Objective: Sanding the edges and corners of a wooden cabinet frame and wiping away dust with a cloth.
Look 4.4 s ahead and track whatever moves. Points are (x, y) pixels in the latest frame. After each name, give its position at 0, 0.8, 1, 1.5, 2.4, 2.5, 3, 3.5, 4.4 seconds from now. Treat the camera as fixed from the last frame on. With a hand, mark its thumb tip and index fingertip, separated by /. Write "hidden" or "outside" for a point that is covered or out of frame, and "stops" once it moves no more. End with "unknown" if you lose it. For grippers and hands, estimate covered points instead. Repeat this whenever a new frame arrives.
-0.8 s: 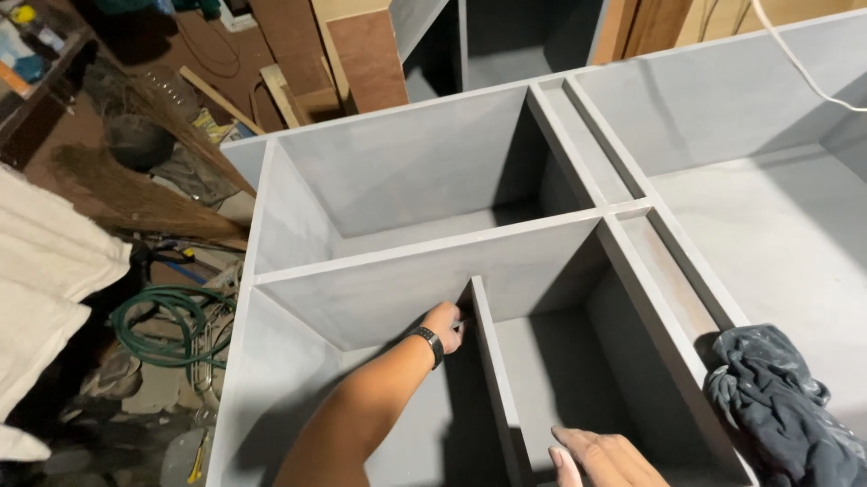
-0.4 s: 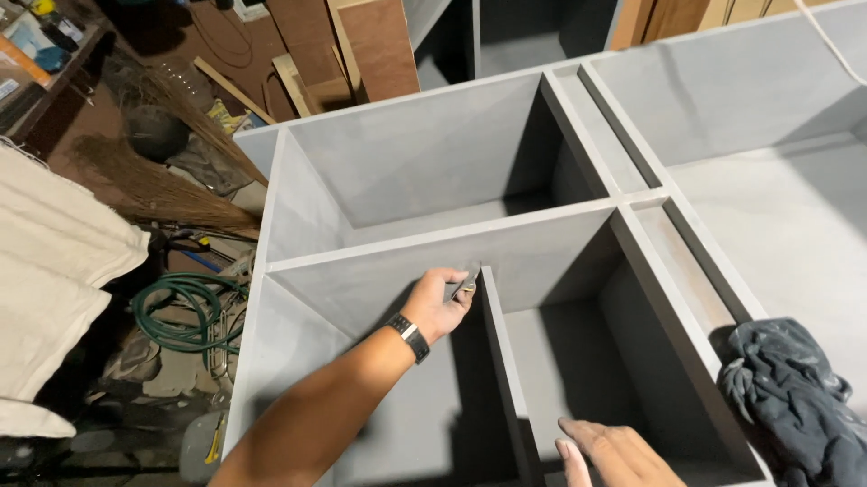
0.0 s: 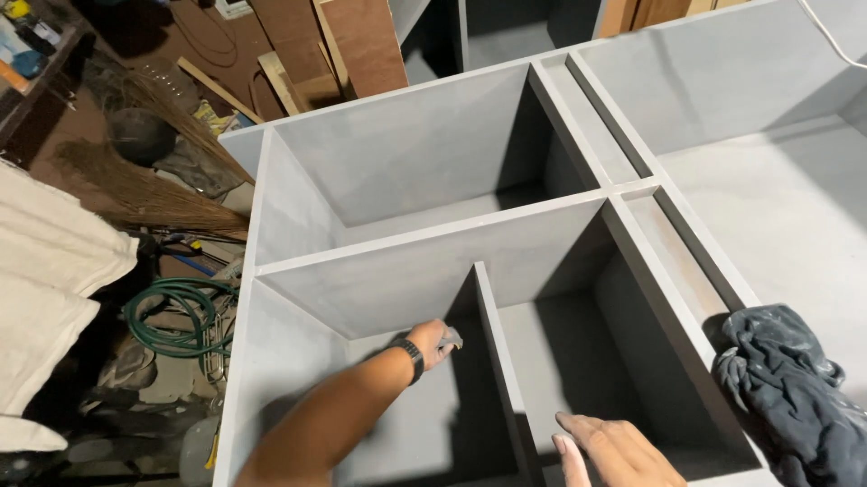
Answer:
small folded piece of sandpaper: (450, 340) (462, 296) (451, 333) (457, 295) (452, 330) (450, 328) (451, 274) (452, 314) (452, 310)
left hand: (447, 335)/(449, 327) (456, 296)/(452, 286) (444, 329)/(450, 322) (453, 299)/(454, 287) (459, 324)/(445, 334) (458, 323)/(444, 336) (449, 274)/(454, 263) (452, 309)/(441, 311) (448, 317)/(450, 306)
right hand: (564, 423)/(559, 417) (568, 427)/(562, 417) (566, 428)/(561, 417) (567, 421)/(560, 414) (575, 433)/(566, 425) (574, 438)/(566, 425) (570, 435)/(566, 423) (567, 440)/(565, 422) (572, 426)/(565, 419)

